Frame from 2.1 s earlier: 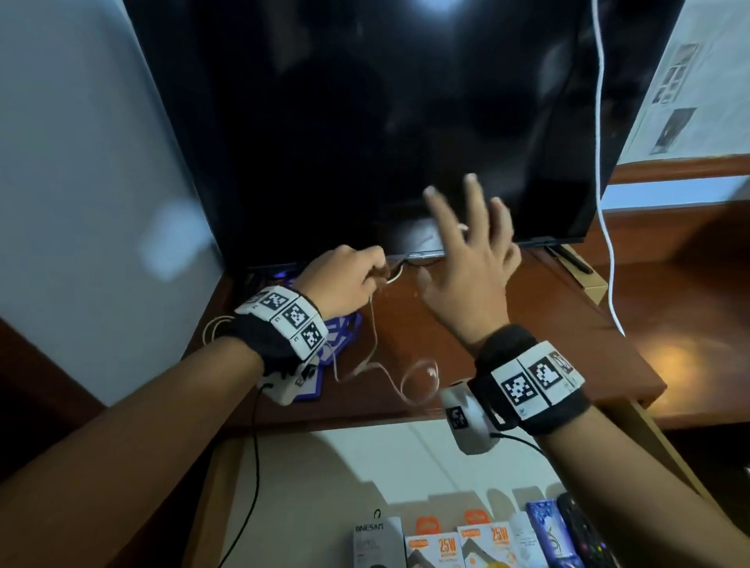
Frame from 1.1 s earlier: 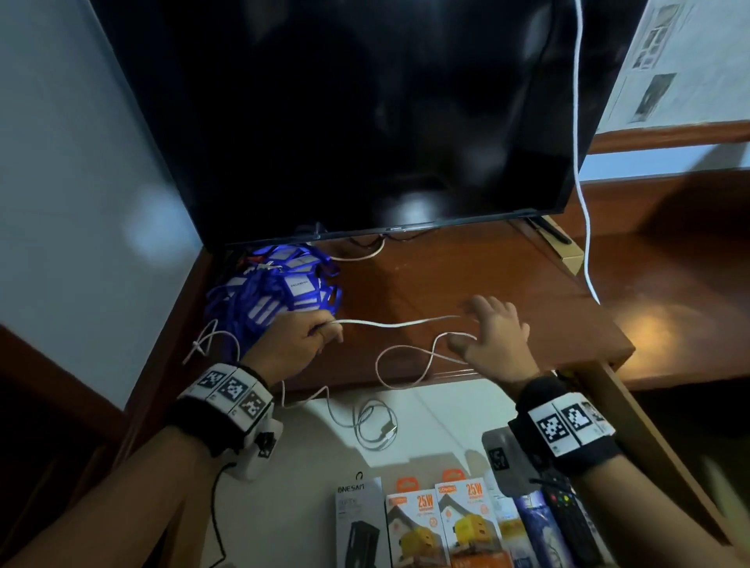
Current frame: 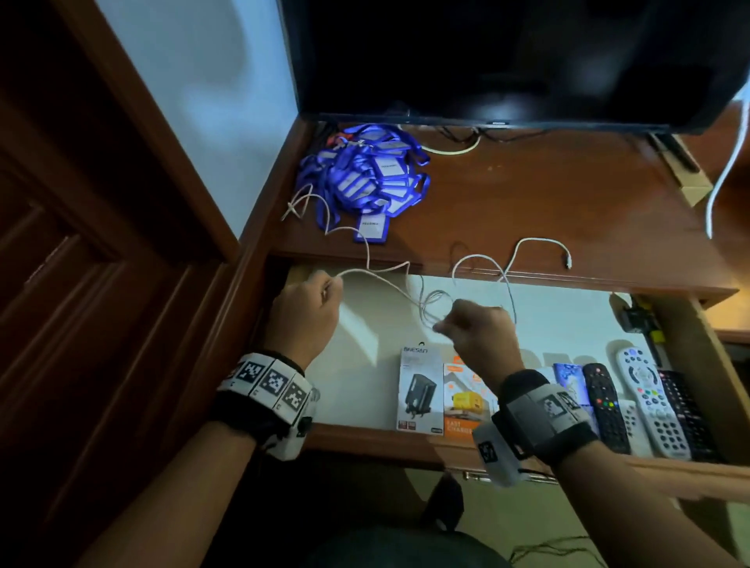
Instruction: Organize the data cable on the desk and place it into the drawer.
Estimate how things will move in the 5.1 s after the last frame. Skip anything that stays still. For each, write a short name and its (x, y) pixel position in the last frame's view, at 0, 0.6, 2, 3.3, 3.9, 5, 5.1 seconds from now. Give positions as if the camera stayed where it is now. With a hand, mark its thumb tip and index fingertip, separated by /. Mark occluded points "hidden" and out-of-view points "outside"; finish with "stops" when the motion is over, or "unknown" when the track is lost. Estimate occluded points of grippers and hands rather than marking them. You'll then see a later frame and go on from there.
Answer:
white data cable: (451, 287) (481, 347) (398, 275) (388, 308) (370, 274) (383, 281) (383, 283)
left hand: (337, 276)/(330, 301) (388, 319)/(399, 329) (381, 277)/(383, 265) (385, 309)/(389, 301) (361, 272)/(356, 260) (380, 278)/(381, 286) (380, 276)/(382, 285)
right hand: (436, 326)/(454, 331) (392, 322)/(401, 329) (403, 308)/(416, 314) (391, 293)/(401, 303) (424, 310)/(440, 318) (388, 285)/(405, 294) (387, 286)/(401, 298)

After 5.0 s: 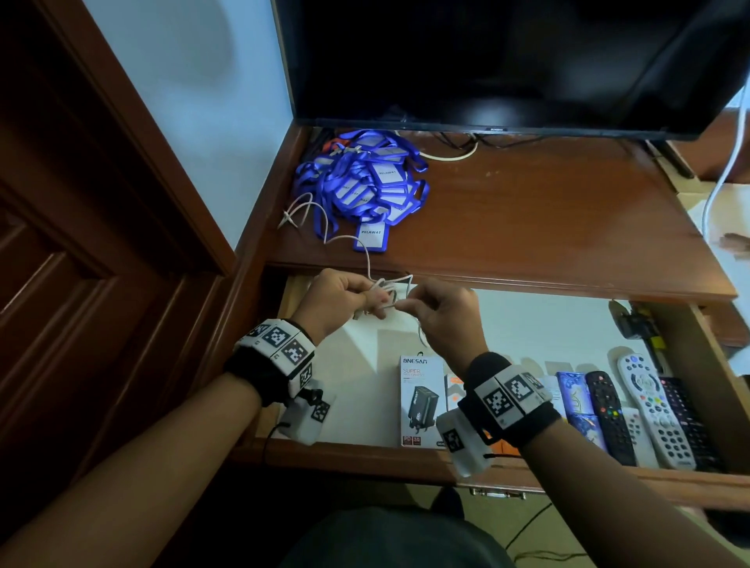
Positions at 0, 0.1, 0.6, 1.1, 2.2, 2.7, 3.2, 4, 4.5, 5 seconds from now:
white data cable: (389, 295) (389, 297) (396, 300) (390, 319) (369, 258) (371, 270) (392, 300) (367, 270) (387, 281) (396, 313)
left hand: (386, 292)/(388, 301) (386, 290)/(389, 300) (403, 282)/(405, 288) (398, 302)/(398, 314) (349, 252)/(355, 255) (374, 260)/(373, 263) (389, 278)/(394, 286) (355, 257)/(362, 268) (388, 270)/(391, 275) (394, 286)/(404, 300)
right hand: (395, 299)/(412, 308) (393, 300)/(408, 312) (401, 280)/(408, 306) (400, 300)/(395, 302) (423, 306)/(436, 311) (379, 301)/(382, 315) (393, 275)/(412, 284) (428, 295)/(431, 305) (391, 326)/(387, 322) (403, 290)/(405, 276)

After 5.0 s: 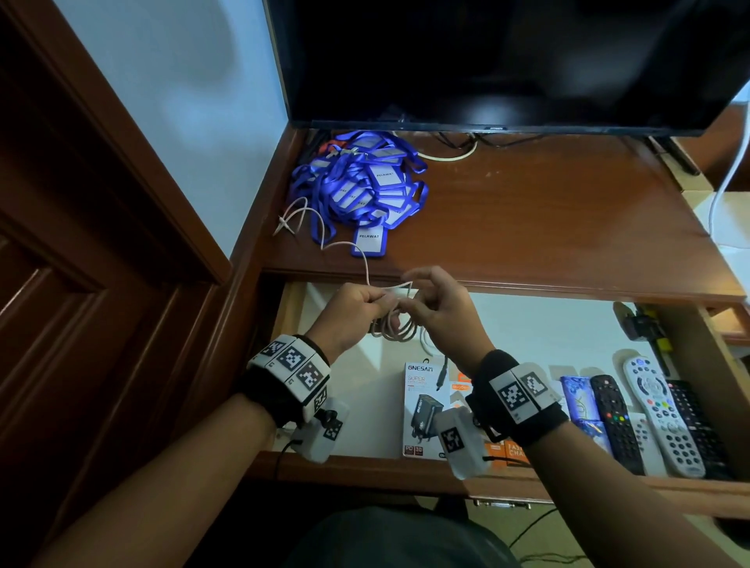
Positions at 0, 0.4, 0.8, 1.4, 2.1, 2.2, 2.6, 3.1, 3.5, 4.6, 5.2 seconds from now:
white data cable: (395, 323) (400, 342) (402, 333) (394, 348) (400, 339) (399, 338) (404, 346) (390, 336) (359, 351) (375, 348) (393, 337)
left hand: (392, 295)/(403, 309) (403, 310)/(401, 339) (406, 329)/(403, 307) (384, 343)/(391, 341) (400, 333)/(404, 316) (399, 332)/(401, 315) (394, 353)/(406, 325) (384, 345)/(386, 316) (348, 352)/(346, 328) (364, 343)/(366, 324) (382, 342)/(376, 324)
right hand: (402, 300)/(404, 285) (401, 321)/(421, 333) (410, 314)/(418, 333) (419, 326)/(420, 329) (406, 324)/(404, 330) (402, 339)/(403, 335) (411, 350)/(417, 345) (400, 339)/(407, 338) (367, 359)/(375, 357) (397, 361)/(411, 377) (413, 349)/(406, 361)

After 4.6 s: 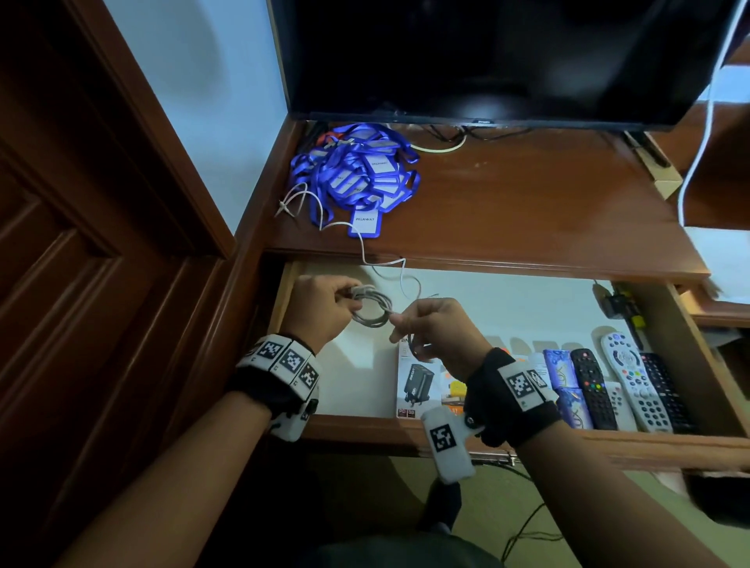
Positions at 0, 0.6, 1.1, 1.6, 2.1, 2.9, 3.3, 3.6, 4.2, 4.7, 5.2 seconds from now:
white data cable: (371, 307) (385, 298) (392, 301) (410, 286) (398, 258) (363, 296) (364, 301) (365, 304) (374, 293) (366, 319) (323, 322)
left hand: (361, 304)/(363, 287) (377, 304)/(372, 289) (382, 304)/(381, 297) (397, 291)/(404, 289) (386, 266)/(395, 264) (366, 282)/(369, 280) (365, 296)/(364, 293) (363, 300)/(353, 297) (368, 292)/(370, 291) (365, 334)/(361, 323) (321, 337)/(313, 338)
right hand: (391, 317)/(404, 330) (405, 309)/(399, 320) (394, 315)/(396, 319) (410, 311)/(407, 302) (399, 285)/(391, 276) (367, 307)/(363, 311) (367, 311)/(365, 315) (368, 313)/(364, 321) (378, 301)/(379, 304) (372, 325)/(377, 324) (388, 273)/(387, 262)

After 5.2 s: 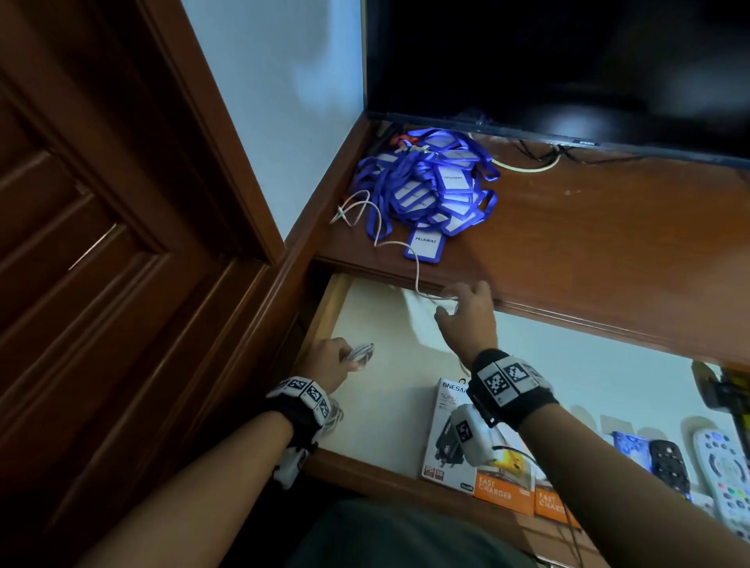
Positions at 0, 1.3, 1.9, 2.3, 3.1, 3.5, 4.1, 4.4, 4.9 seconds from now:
white data cable: (360, 354) (329, 417) stops
white data cable: (417, 275) (421, 263) (528, 275) (511, 293) (535, 324) (517, 342) (527, 331) (500, 343) (476, 349)
left hand: (356, 364)/(347, 363) (360, 311)/(364, 305) (436, 277)/(430, 282) (465, 276)/(462, 274) (434, 338)/(438, 334) (483, 350)/(482, 352) (430, 339)/(419, 340) (458, 350)/(450, 355) (443, 313)/(436, 302)
right hand: (442, 311)/(443, 298) (436, 258)/(458, 277) (560, 266)/(575, 291) (518, 314)/(527, 299) (565, 332)/(561, 333) (485, 358)/(480, 334) (549, 329)/(574, 350) (480, 376)/(486, 312) (480, 359)/(497, 369)

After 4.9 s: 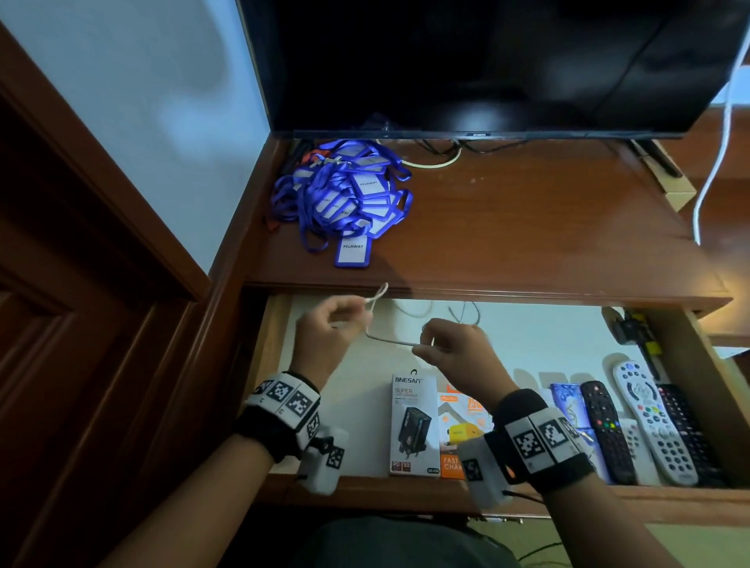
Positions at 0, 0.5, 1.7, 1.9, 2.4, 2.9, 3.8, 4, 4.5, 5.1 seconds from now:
white data cable: (393, 341) (388, 364) (393, 368) (386, 364) (392, 373) (394, 364) (367, 285) (345, 287) (336, 344) (379, 346)
left hand: (373, 313)/(365, 304) (345, 312)/(354, 310) (383, 367)/(381, 370) (381, 347)/(376, 350) (387, 365)/(397, 374) (387, 342)/(393, 359) (288, 261)/(290, 277) (275, 263)/(286, 283) (338, 315)/(337, 318) (358, 320)/(361, 344)
right hand: (415, 348)/(431, 354) (434, 365)/(442, 369) (421, 344)/(422, 352) (396, 343)/(397, 360) (393, 354)/(411, 377) (402, 343)/(411, 363) (377, 334)/(389, 338) (343, 345)/(346, 341) (325, 361)/(319, 354) (382, 332)/(401, 340)

